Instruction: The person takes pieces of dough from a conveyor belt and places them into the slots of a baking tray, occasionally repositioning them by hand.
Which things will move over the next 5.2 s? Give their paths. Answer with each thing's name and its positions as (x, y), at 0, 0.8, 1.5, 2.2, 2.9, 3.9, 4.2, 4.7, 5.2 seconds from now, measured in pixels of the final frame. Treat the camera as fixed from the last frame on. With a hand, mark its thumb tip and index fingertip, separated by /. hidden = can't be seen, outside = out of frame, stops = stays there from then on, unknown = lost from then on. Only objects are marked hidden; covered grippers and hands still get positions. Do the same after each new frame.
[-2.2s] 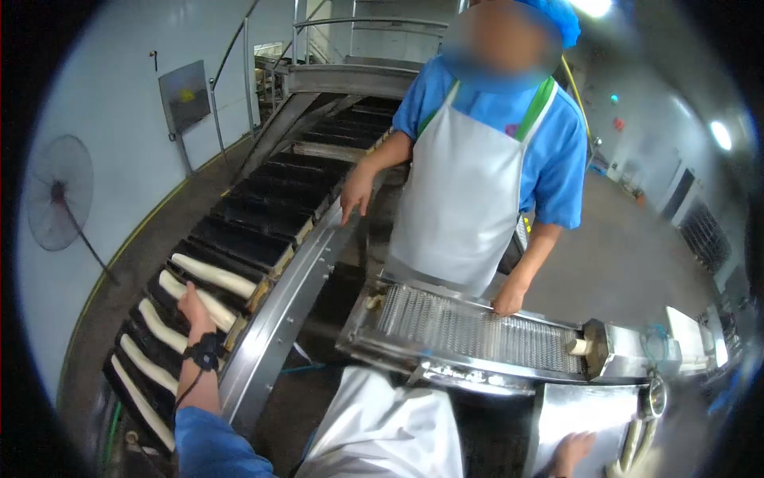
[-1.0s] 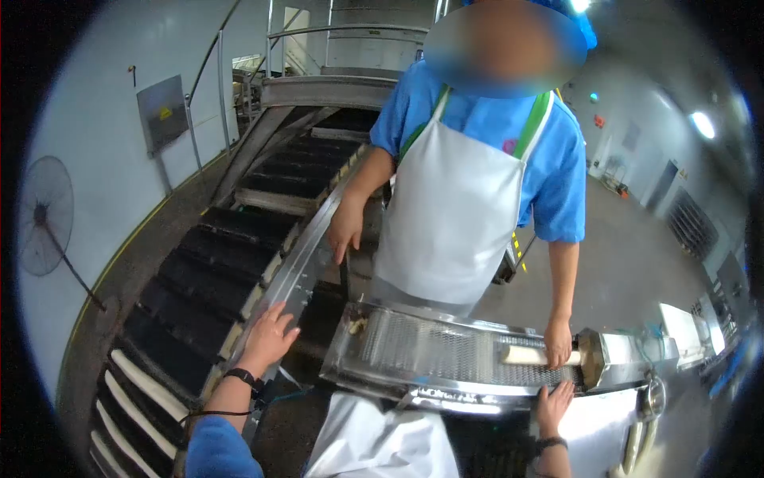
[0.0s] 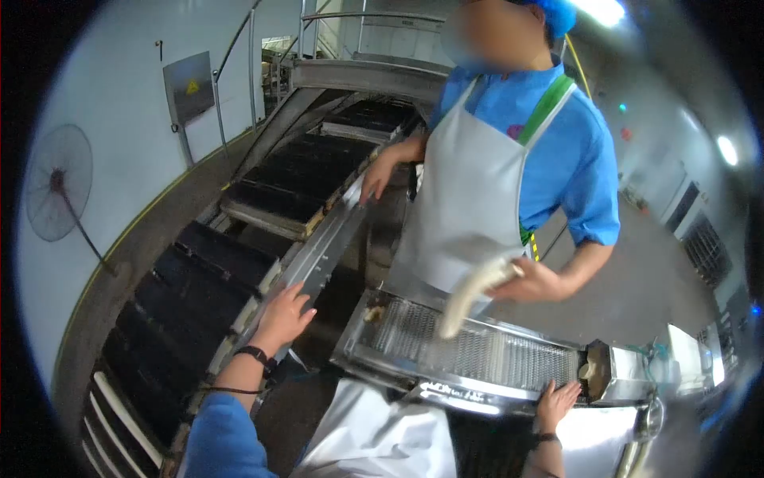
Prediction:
long pale dough log: hidden (570, 369) (551, 363) (537, 373) (212, 267) stops
left hand: (312, 312)/(305, 296) (293, 302)/(283, 280) (263, 290)/(220, 291) (261, 291)/(220, 292) (258, 288)/(217, 290) (253, 285)/(218, 290) (257, 283)/(223, 290) (262, 288)/(221, 290) (261, 288)/(220, 291)
right hand: (554, 382)/(577, 382) (553, 382)/(576, 379) (539, 381)/(553, 358) (507, 376)/(513, 364) (423, 294)/(428, 255) (570, 399)/(584, 391) (568, 391)/(582, 384) (573, 388)/(586, 382) (576, 380)/(593, 370)

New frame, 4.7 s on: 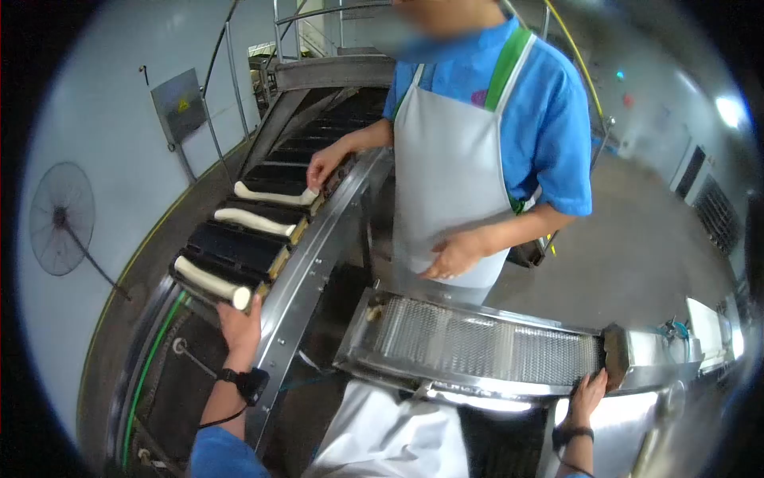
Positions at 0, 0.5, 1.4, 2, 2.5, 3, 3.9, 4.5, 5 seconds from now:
long pale dough log: (211, 282) (211, 282) (211, 282) (211, 282) (211, 282) (186, 293) (161, 269) stops
long pale dough log: hidden (598, 357) (588, 373) (275, 216) (203, 259) (203, 259) (191, 272) (189, 280) (181, 246)
left hand: (257, 298)/(219, 304) (256, 298)/(218, 305) (257, 301)/(218, 305) (257, 299)/(217, 303) (256, 297)/(214, 303) (230, 286)/(190, 277) (204, 278)/(199, 282) (183, 252)/(182, 268) (236, 193)/(242, 215)
right hand: (590, 377)/(604, 369) (592, 367)/(610, 356) (571, 375)/(578, 364) (434, 156)/(390, 152) (575, 403)/(591, 389) (593, 443)/(607, 433) (595, 425)/(606, 414) (592, 362)/(600, 353) (594, 330)/(602, 323)

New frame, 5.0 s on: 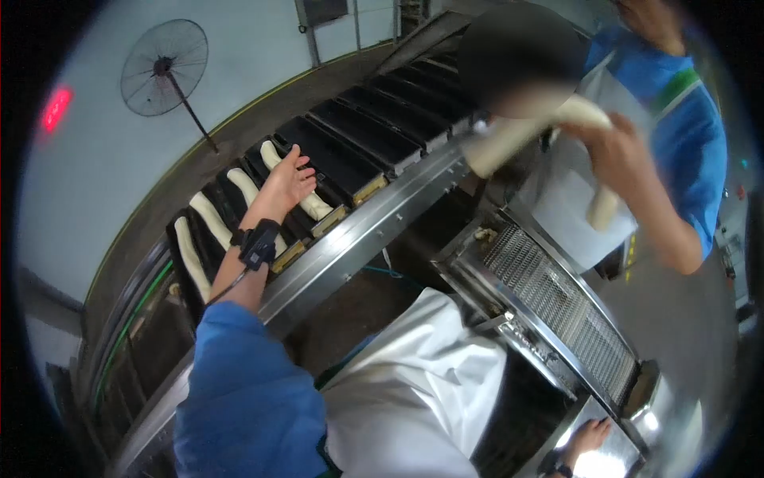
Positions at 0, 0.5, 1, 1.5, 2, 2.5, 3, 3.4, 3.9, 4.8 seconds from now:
long pale dough log: (563, 114) (302, 134) (324, 137) (426, 88) (422, 69) (422, 69) hidden hidden hidden hidden
long pale dough log: hidden hidden hidden hidden hidden hidden hidden (673, 284) (673, 284) (651, 252)
left hand: (295, 143)/(307, 159) (279, 135)/(285, 146) (285, 137)/(290, 154) (294, 104)/(301, 120) (483, 92)/(473, 90) (482, 103)/(464, 80) (477, 95)/(463, 78) (480, 89)/(466, 72) (483, 93)/(450, 79) unknown
right hand: (597, 421)/(609, 418) (605, 400)/(615, 398) (610, 376)/(618, 375) (630, 352)/(638, 348) (639, 341)/(649, 342) (642, 325)/(654, 332) (645, 311)/(657, 321) (647, 304)/(660, 317) (649, 303)/(662, 314) (631, 248)/(633, 239)

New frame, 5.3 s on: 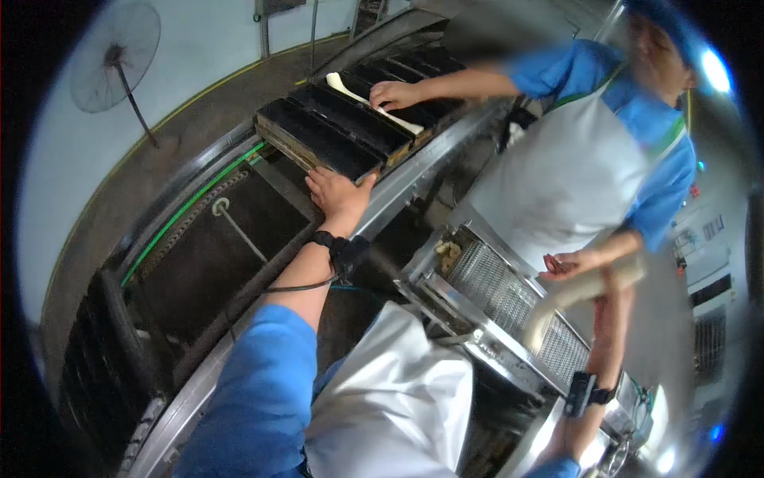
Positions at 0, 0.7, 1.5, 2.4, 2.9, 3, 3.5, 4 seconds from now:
long pale dough log: (573, 290) (322, 138) stops
long pale dough log: hidden (595, 371) (588, 366) (401, 119) stops
left hand: (370, 179)/(314, 166) (377, 177)/(319, 159) (386, 180)/(323, 159) (381, 180)/(320, 157) (376, 172)/(315, 161) (375, 172)/(316, 161) (392, 226)/(409, 208) (403, 237)/(401, 214)
right hand: (607, 271)/(603, 263) (557, 353)/(579, 344) (559, 361)/(561, 349) (646, 231)/(629, 202) (549, 452)/(562, 458) (550, 460)/(561, 467) (553, 443)/(567, 447) (563, 410)/(577, 414)

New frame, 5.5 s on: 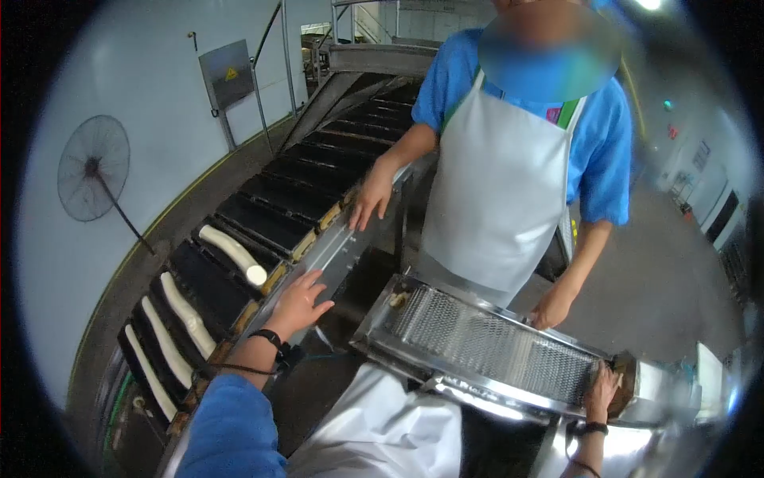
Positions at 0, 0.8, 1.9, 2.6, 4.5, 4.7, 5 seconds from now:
long pale dough log: hidden (504, 270) (161, 307) (182, 247) hidden hidden hidden
long pale dough log: (234, 252) (234, 252) (234, 252) (217, 225) hidden hidden hidden
left hand: (330, 304)/(322, 287) (359, 280)/(351, 265) (161, 287)/(152, 273) (234, 264)/(213, 240) unknown
right hand: (598, 383)/(606, 363) (621, 269)/(608, 226) (526, 203)/(511, 193) (520, 162)/(512, 162) unknown

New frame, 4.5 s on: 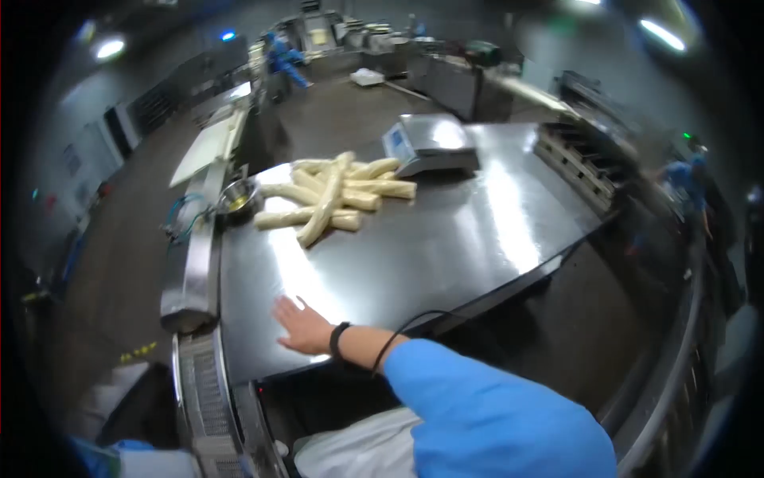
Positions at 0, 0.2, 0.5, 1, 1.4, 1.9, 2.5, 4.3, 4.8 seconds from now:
long pale dough log: hidden hidden (199, 331) (199, 331) (202, 354) (206, 371) outside hidden hidden

